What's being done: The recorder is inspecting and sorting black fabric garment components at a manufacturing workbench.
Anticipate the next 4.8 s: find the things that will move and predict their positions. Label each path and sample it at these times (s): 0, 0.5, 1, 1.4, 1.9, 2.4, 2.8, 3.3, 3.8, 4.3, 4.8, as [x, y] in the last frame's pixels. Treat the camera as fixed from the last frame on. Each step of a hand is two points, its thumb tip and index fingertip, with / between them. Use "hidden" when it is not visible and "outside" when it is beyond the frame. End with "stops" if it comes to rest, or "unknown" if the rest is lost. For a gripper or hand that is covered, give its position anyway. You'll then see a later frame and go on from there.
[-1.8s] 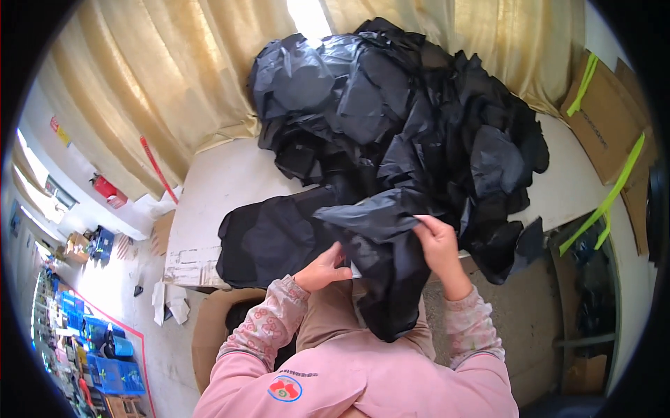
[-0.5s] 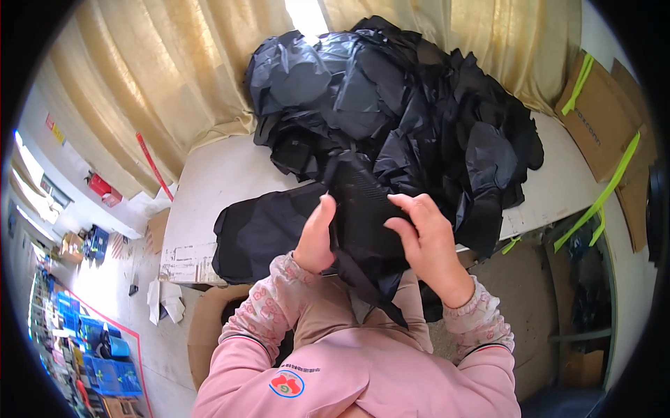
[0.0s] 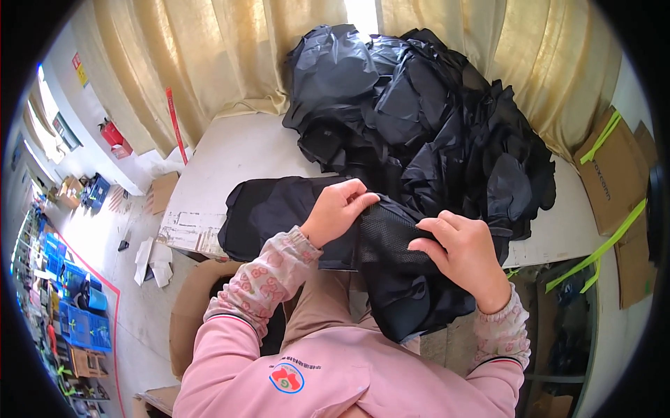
black fabric piece with mesh panels: [406, 266] [418, 259] [415, 170] [410, 180] [364, 236] [319, 214] [299, 226] [293, 230] [293, 222] [276, 199] [276, 199]
left hand: [375, 197]/[366, 201] [360, 208]/[356, 209] [347, 245]/[367, 234] [364, 223]/[376, 216] [273, 197]/[292, 200] [219, 181]/[226, 180] [242, 213]/[231, 195] [328, 284]/[342, 258] [326, 277]/[338, 251] [457, 285]/[479, 268] [429, 268]/[452, 252]
right hand: [416, 245]/[428, 228] [438, 225]/[450, 212] [503, 110]/[494, 113] [496, 123]/[485, 123] [456, 188]/[463, 185] [416, 188]/[414, 155] [352, 224]/[352, 206] [329, 219]/[330, 198] [433, 262]/[433, 258] [463, 342]/[459, 342] [429, 332]/[427, 334]

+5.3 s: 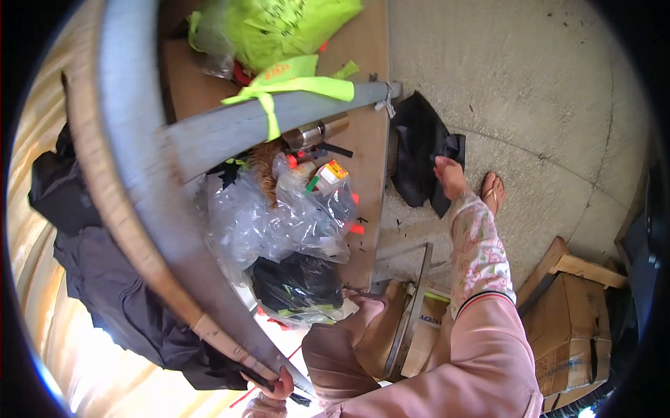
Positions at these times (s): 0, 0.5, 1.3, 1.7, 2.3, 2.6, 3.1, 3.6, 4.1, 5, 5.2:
black fabric piece with mesh panels: [423, 153] outside outside outside outside outside outside outside outside [269, 416] outside
left hand: [283, 371]/[250, 359] [299, 361]/[262, 346] outside outside outside outside outside/[287, 406] [264, 415]/[256, 404] outside/[283, 416] [285, 403]/[270, 400] [322, 387]/[294, 385]
right hand: [434, 158]/[437, 156] [408, 292]/[413, 274] outside outside outside outside outside outside [202, 409]/[204, 404] [279, 362]/[262, 350] [265, 367]/[261, 351]

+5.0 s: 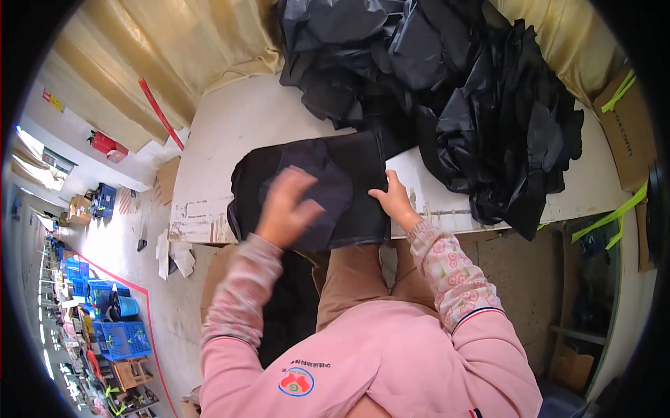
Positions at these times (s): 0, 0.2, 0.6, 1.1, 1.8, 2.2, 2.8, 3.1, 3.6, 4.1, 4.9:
black fabric piece with mesh panels: [312, 191] [299, 188] [319, 185] [341, 201] stops
black fabric piece with mesh panels: [543, 143] [543, 143] [543, 143] [546, 141] [422, 171] [408, 199] [383, 198] [411, 232] [378, 241] [376, 233] [425, 168]
left hand: [319, 211]/[314, 183] [351, 253]/[366, 220] [347, 249]/[365, 223] [364, 225]/[368, 193] [359, 122]/[366, 103] [367, 215]/[343, 122] [333, 167]/[348, 152] [357, 245]/[361, 232] [356, 191]/[376, 178] [315, 155]/[328, 156] [318, 218]/[331, 191]
right hand: [371, 191]/[385, 171] [358, 172]/[375, 167] [372, 96]/[374, 100] [527, 159]/[529, 161] [506, 157]/[525, 139] [450, 139]/[444, 119] [409, 223]/[404, 190] [487, 174]/[491, 144] [399, 218]/[402, 174] [428, 196]/[434, 180] [489, 111]/[491, 104]

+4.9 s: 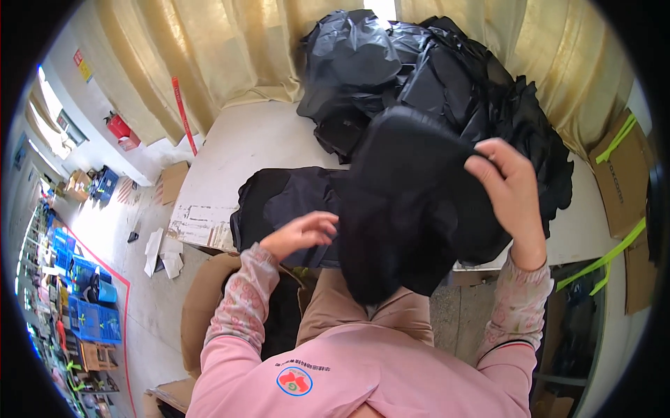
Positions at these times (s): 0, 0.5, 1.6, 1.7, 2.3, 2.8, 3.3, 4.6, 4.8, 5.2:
black fabric piece with mesh panels: [414, 204] [395, 171] [356, 208] [354, 204] [310, 208] [322, 206] stops
black fabric piece with mesh panels: hidden hidden hidden hidden hidden hidden hidden [467, 253] [429, 290] [420, 245]
left hand: [321, 238]/[335, 219] [358, 217]/[384, 227] [259, 187]/[260, 198] [253, 184]/[256, 194] [339, 265]/[348, 229] [353, 283]/[367, 254] [362, 276]/[363, 245] [430, 244]/[445, 187] [425, 255]/[455, 231] [392, 189]/[402, 182]
right hand: [471, 163]/[475, 158] [482, 127]/[468, 120] [448, 192]/[445, 173] [447, 185]/[443, 165] [361, 223]/[376, 211] [393, 138]/[393, 141] [422, 221]/[428, 208] [498, 271]/[488, 265] [487, 308]/[482, 292] [466, 258]/[469, 241]

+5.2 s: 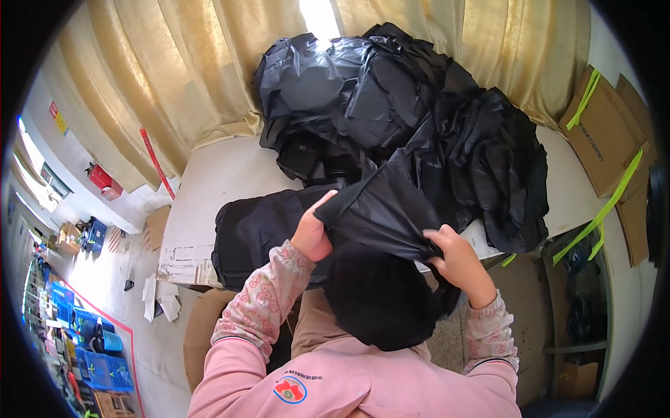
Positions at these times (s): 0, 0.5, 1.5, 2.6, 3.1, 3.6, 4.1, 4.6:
black fabric piece with mesh panels: [379, 251] [395, 265] [328, 245] [326, 248] [293, 236] [275, 234] [279, 235] [283, 236]
left hand: [341, 202]/[349, 194] [362, 304]/[390, 274] [281, 191]/[293, 191] [249, 215]/[272, 216] [197, 213]/[203, 209] [310, 275]/[309, 245] unknown
right hand: [432, 254]/[430, 237] [427, 180]/[424, 162] [393, 197]/[396, 190] [422, 211]/[426, 210] [383, 215]/[383, 182] [332, 239]/[343, 227] [345, 168]/[343, 167] [324, 256]/[328, 232]

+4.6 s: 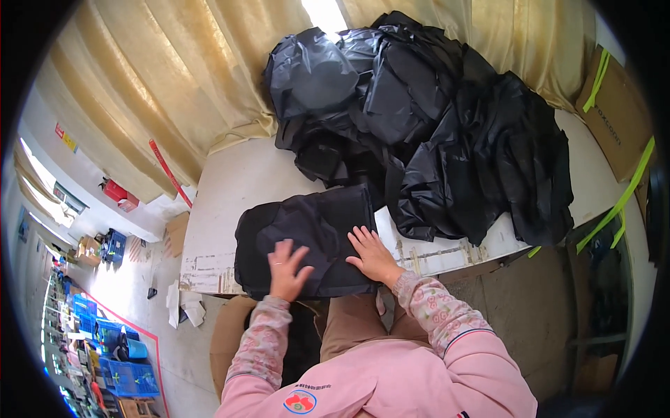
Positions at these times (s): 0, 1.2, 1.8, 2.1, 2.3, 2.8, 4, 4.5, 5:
black fabric piece with mesh panels: [306, 242] [285, 264] stops
black fabric piece with mesh panels: hidden [432, 197] [419, 274] [402, 287] [396, 297] [385, 281] [395, 212] [380, 233] [415, 236]
left hand: [311, 272]/[304, 250] [400, 226]/[402, 215] [405, 302]/[420, 274] [370, 250]/[382, 231] [378, 230]/[385, 222] [325, 214]/[343, 208] [396, 244]/[415, 233] [271, 235]/[298, 235] [295, 236]/[308, 239]
right hand: [349, 260]/[352, 234] [422, 240]/[442, 206] [437, 198]/[439, 193] [436, 213]/[440, 198] [398, 245]/[400, 220] [410, 255]/[417, 241] [444, 175]/[450, 170] [474, 179]/[473, 183] [430, 176]/[412, 152]

